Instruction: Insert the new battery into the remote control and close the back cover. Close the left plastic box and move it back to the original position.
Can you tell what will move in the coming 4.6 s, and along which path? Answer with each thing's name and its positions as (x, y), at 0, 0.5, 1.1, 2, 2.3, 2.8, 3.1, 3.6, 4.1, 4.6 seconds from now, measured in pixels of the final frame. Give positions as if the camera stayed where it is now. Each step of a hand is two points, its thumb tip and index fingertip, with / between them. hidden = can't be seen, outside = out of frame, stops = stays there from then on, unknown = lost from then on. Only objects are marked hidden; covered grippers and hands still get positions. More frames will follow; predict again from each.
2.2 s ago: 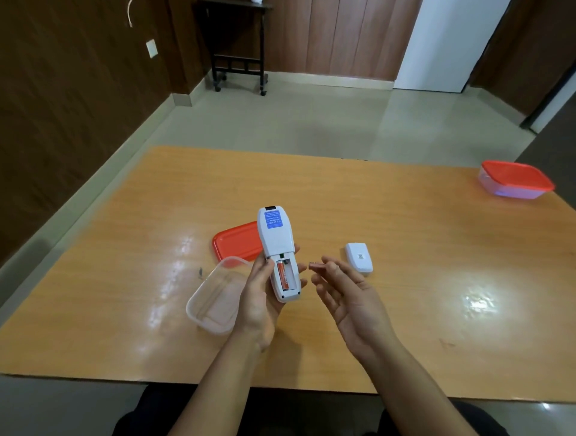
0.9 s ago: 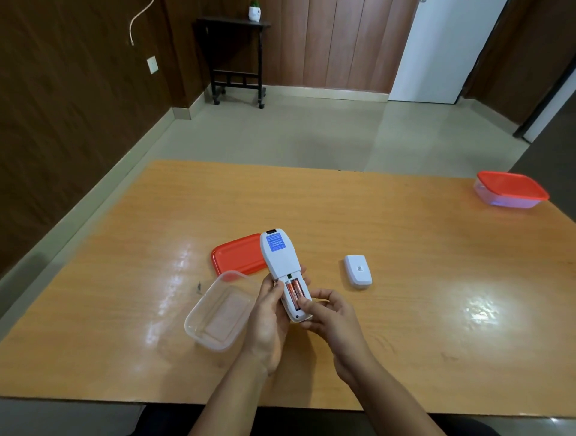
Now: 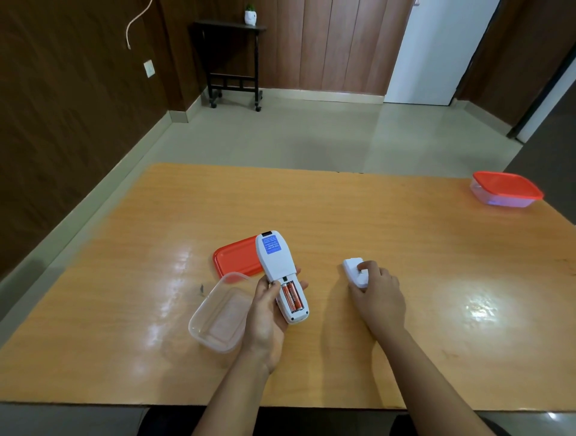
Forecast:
white remote control: (282, 275) (289, 275) (292, 278) (290, 276) (292, 278) (302, 282) (321, 278) (318, 285) (316, 286) (318, 292)
white battery cover: (356, 272) (351, 278) (312, 294) (302, 298) (305, 299) (317, 303) hidden hidden hidden hidden
left hand: (280, 279)/(286, 260) (302, 287)/(294, 261) (267, 269)/(297, 265) (296, 283)/(296, 263) (297, 284)/(297, 266) (304, 283)/(306, 269) (303, 283)/(309, 266) (298, 292)/(309, 286) (238, 272)/(248, 262) (205, 311)/(196, 287)
right hand: (351, 281)/(359, 271) (349, 286)/(354, 273) (308, 316)/(309, 288) (307, 314)/(302, 306) (309, 313)/(301, 309) (303, 318)/(310, 283) (335, 297)/(310, 303) (339, 290)/(333, 302) (309, 287)/(321, 272) (253, 277)/(244, 240)

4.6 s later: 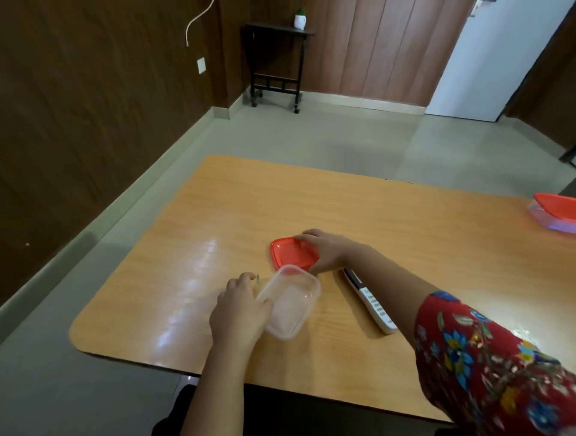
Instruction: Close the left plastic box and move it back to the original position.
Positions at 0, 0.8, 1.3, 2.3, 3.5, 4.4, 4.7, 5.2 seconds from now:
clear plastic box: (288, 302) (291, 292) (305, 315) (308, 314) (320, 315) (138, 294) (149, 293) (156, 293)
red plastic lid: (299, 253) (315, 294) (304, 308) (307, 307) (318, 308) (140, 284) (151, 282) (155, 284)
left hand: (264, 298)/(255, 275) (262, 281)/(257, 268) (279, 279)/(275, 291) (275, 287)/(273, 291) (319, 283)/(292, 257) (168, 294)/(124, 267) (191, 286)/(130, 260) (337, 308)/(319, 281)
right hand: (305, 273)/(296, 236) (346, 277)/(340, 270) (332, 289)/(323, 279) (336, 287)/(328, 279) (343, 265)/(336, 299) (307, 329)/(301, 297) (307, 330)/(301, 299) (363, 291)/(376, 264)

